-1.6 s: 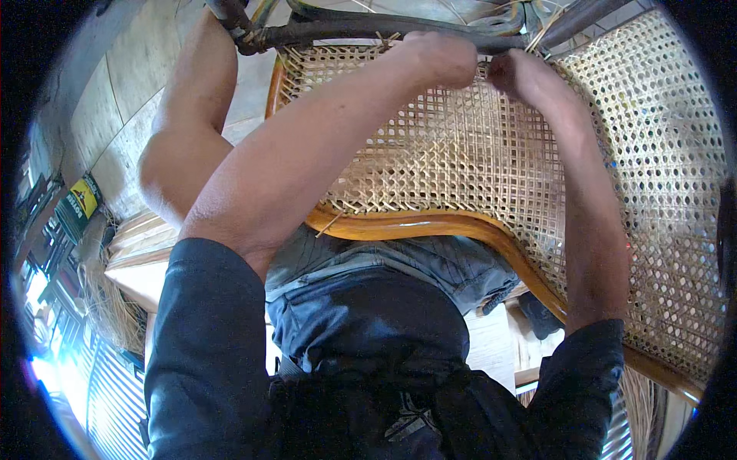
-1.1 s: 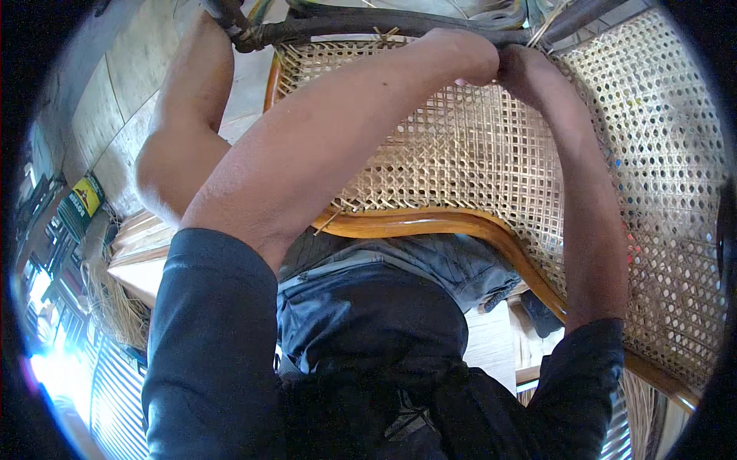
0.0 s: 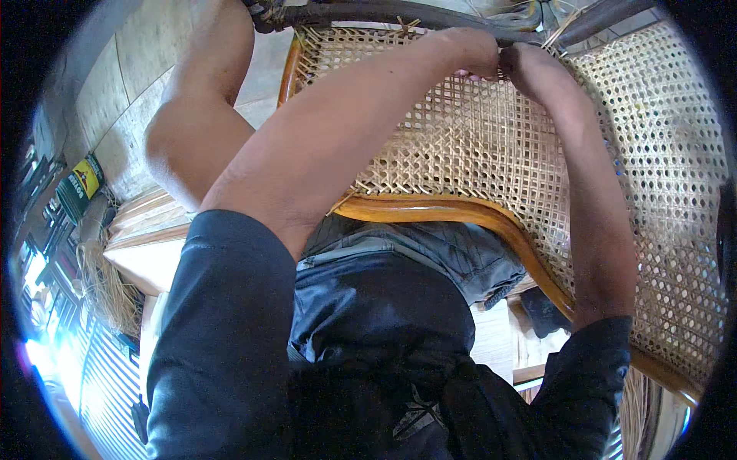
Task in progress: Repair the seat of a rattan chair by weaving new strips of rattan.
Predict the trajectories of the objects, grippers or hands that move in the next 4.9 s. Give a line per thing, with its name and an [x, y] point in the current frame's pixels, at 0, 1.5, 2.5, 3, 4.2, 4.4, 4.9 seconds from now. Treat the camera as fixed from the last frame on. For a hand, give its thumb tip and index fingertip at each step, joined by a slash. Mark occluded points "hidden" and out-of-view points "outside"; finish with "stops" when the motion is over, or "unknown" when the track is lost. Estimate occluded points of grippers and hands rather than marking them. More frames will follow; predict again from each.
small metal weaving pick: hidden hidden [368, 174] [320, 207] [354, 84] [390, 76] [457, 68]
thin rattan strip: hidden [477, 67] [425, 121] [362, 178] [467, 74] [520, 56] [485, 60]
left hand: [489, 78]/[477, 77] [469, 73]/[454, 88] [362, 179]/[348, 190] [311, 211]/[308, 205] [352, 103]/[359, 112] [476, 73]/[473, 88] [454, 61]/[460, 76]
right hand: [502, 57]/[497, 52] [525, 51]/[521, 49] [525, 55]/[515, 56] [401, 140]/[401, 134] [530, 17]/[516, 17] outside [507, 81]/[505, 85]

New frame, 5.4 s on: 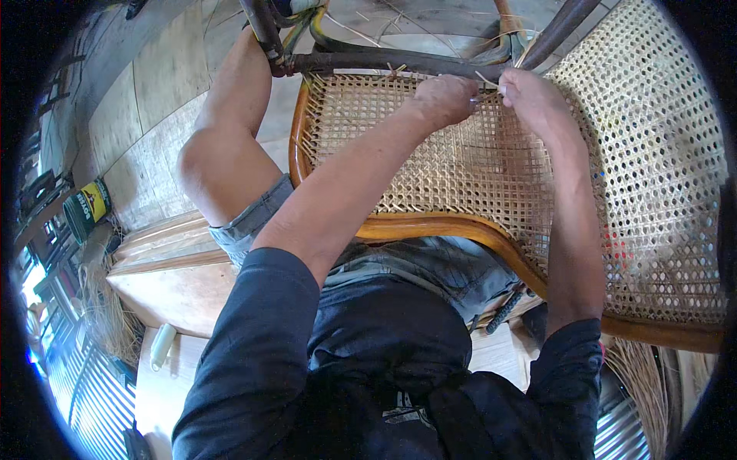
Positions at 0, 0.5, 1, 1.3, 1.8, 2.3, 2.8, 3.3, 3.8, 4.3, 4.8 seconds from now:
thin rattan strip: [487, 82] [474, 89] [483, 92] [472, 96] [434, 91] [468, 114] [462, 113] [467, 115] [458, 116] [414, 100] [465, 120]
left hand: [470, 102]/[464, 95] [448, 100]/[437, 99] [462, 104]/[460, 101] [468, 116]/[453, 115] [422, 97]/[413, 94] [442, 108]/[440, 115] [451, 113]/[443, 109] [454, 111]/[442, 116] [454, 119]/[437, 117] [404, 107]/[388, 101] [439, 117]/[438, 119]
right hand: [507, 86]/[510, 93] [486, 105]/[493, 103] [486, 104]/[489, 110] [480, 102]/[480, 100] [442, 91]/[440, 81] [478, 112]/[481, 109] [471, 109]/[470, 108] [477, 112]/[474, 105] [472, 103]/[471, 98] [431, 99]/[433, 89] [472, 116]/[473, 115]

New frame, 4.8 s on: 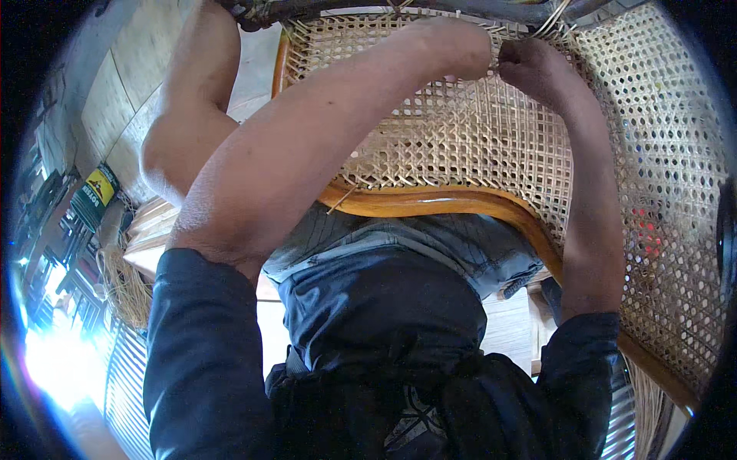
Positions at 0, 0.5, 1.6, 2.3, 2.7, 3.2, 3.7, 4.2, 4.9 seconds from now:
small metal weaving pick: hidden hidden [428, 64] [434, 59] [435, 60] [452, 91] [497, 76] [494, 73] [501, 71]
thin rattan strip: [494, 69] [485, 66] [474, 55] [472, 56] [471, 54] [519, 54] stops
left hand: [460, 63]/[459, 64] [466, 68]/[452, 63] [423, 73]/[407, 65] [426, 74]/[415, 69] [429, 74]/[415, 69] [469, 108]/[465, 91] [434, 77]/[429, 67] [439, 72]/[430, 68] [439, 68]/[434, 58]
right hand: [503, 64]/[503, 62] [489, 62]/[497, 53] [514, 49]/[507, 40] [510, 58]/[492, 57] [506, 47]/[498, 47] [483, 121]/[441, 113] [509, 88]/[513, 96] [512, 83]/[516, 91] [513, 77]/[519, 87]

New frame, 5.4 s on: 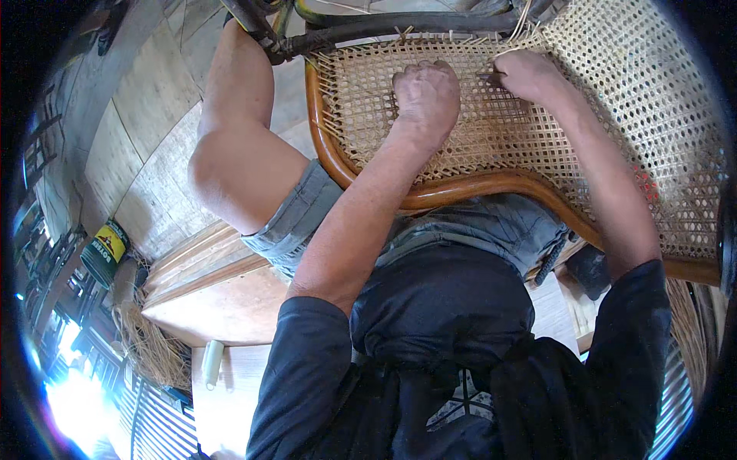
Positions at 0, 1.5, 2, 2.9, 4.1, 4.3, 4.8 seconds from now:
small metal weaving pick: [489, 74] [492, 74] [487, 66] [518, 74] [513, 133] [512, 132] [540, 135]
thin rattan strip: [504, 53] [504, 53] [473, 59] [493, 53] [498, 51] [492, 51] [492, 46]
left hand: [441, 87]/[436, 82] [450, 76]/[448, 74] [454, 74]/[451, 71] [463, 56]/[454, 59] [472, 69]/[461, 68] [462, 60]/[452, 61] [446, 71]/[440, 74]
right hand: [509, 75]/[510, 80] [504, 74]/[511, 75] [493, 65]/[510, 70] [521, 73]/[527, 93] [517, 143]/[513, 156] [519, 141]/[513, 153] [528, 127]/[523, 131]

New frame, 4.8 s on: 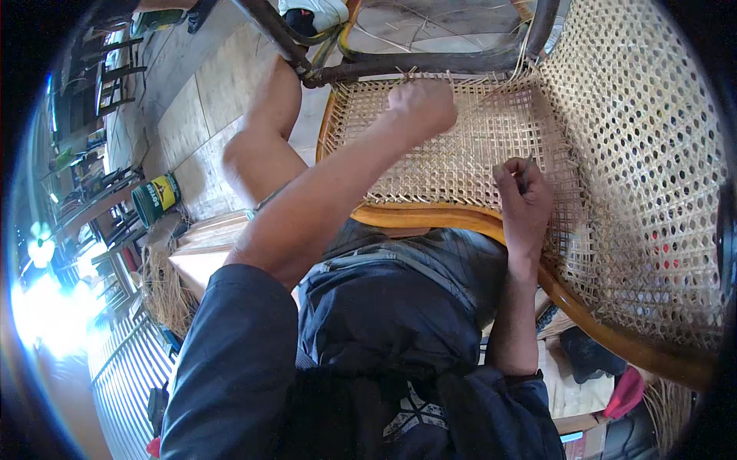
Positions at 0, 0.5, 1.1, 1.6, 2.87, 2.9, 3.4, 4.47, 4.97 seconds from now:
rattan chair with woven cane seat: [524, 149] [524, 149] [524, 149] [524, 149] [551, 168] [549, 165] [549, 171] [523, 149] [523, 149]
small metal weaving pick: [515, 175] [501, 75] [526, 66] [470, 207] hidden hidden hidden [329, 242] [323, 232]
thin rattan strip: [472, 83] [473, 98] [410, 106] [445, 128] [491, 83] [479, 86] [400, 167] [320, 209] [320, 209]
left hand: [442, 109]/[439, 111] [443, 130]/[433, 135] [333, 138]/[329, 140] [418, 207]/[428, 199] [472, 117]/[461, 134] [461, 121]/[448, 137] [380, 194]/[359, 201] [354, 247]/[369, 256] [254, 176]/[255, 165]
right hand: [498, 164]/[497, 169] [495, 89]/[492, 83] [503, 77]/[500, 74] [453, 204]/[445, 190] [550, 283]/[552, 277] [551, 285]/[554, 276] [555, 287]/[557, 280] [359, 272]/[362, 254] [505, 303]/[514, 299]

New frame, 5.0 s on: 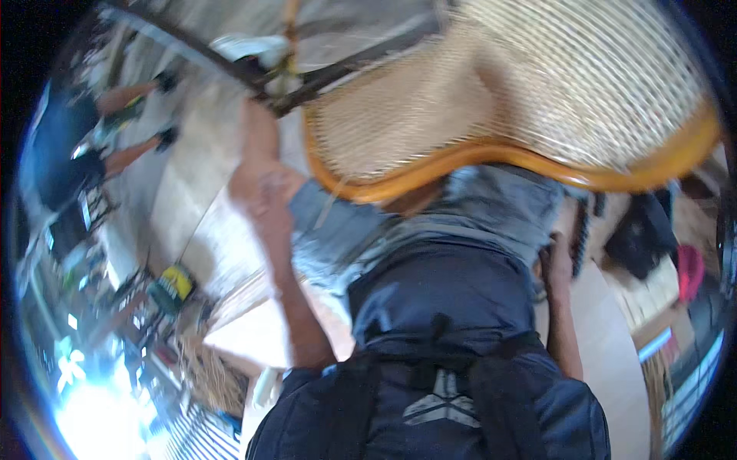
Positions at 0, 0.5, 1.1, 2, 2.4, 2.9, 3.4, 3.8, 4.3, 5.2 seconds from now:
small metal weaving pick: [348, 221] [341, 219] [359, 229] [376, 114] hidden hidden hidden hidden hidden hidden
thin rattan strip: [329, 205] [352, 198] [355, 197] [400, 97] [401, 78] [415, 33] [417, 47] [421, 20] [426, 53] [442, 45]
dark-handled knife: [579, 236] [555, 222] [398, 218] [580, 249] stops
left hand: [266, 196]/[264, 189] [349, 221]/[352, 230] [364, 226]/[368, 232] [371, 121]/[365, 127] [333, 101]/[341, 103] [440, 50]/[449, 63] [415, 65]/[417, 77] [451, 60]/[447, 59] [409, 70]/[404, 68] [436, 71]/[434, 73]
right hand: [543, 244]/[549, 237] [544, 238]/[538, 235] [397, 240]/[412, 221] [438, 74]/[427, 68] [432, 44]/[427, 46] [387, 5]/[372, 3] [445, 44]/[449, 49] [416, 12]/[424, 18] [468, 57]/[469, 59] [455, 53]/[456, 53]

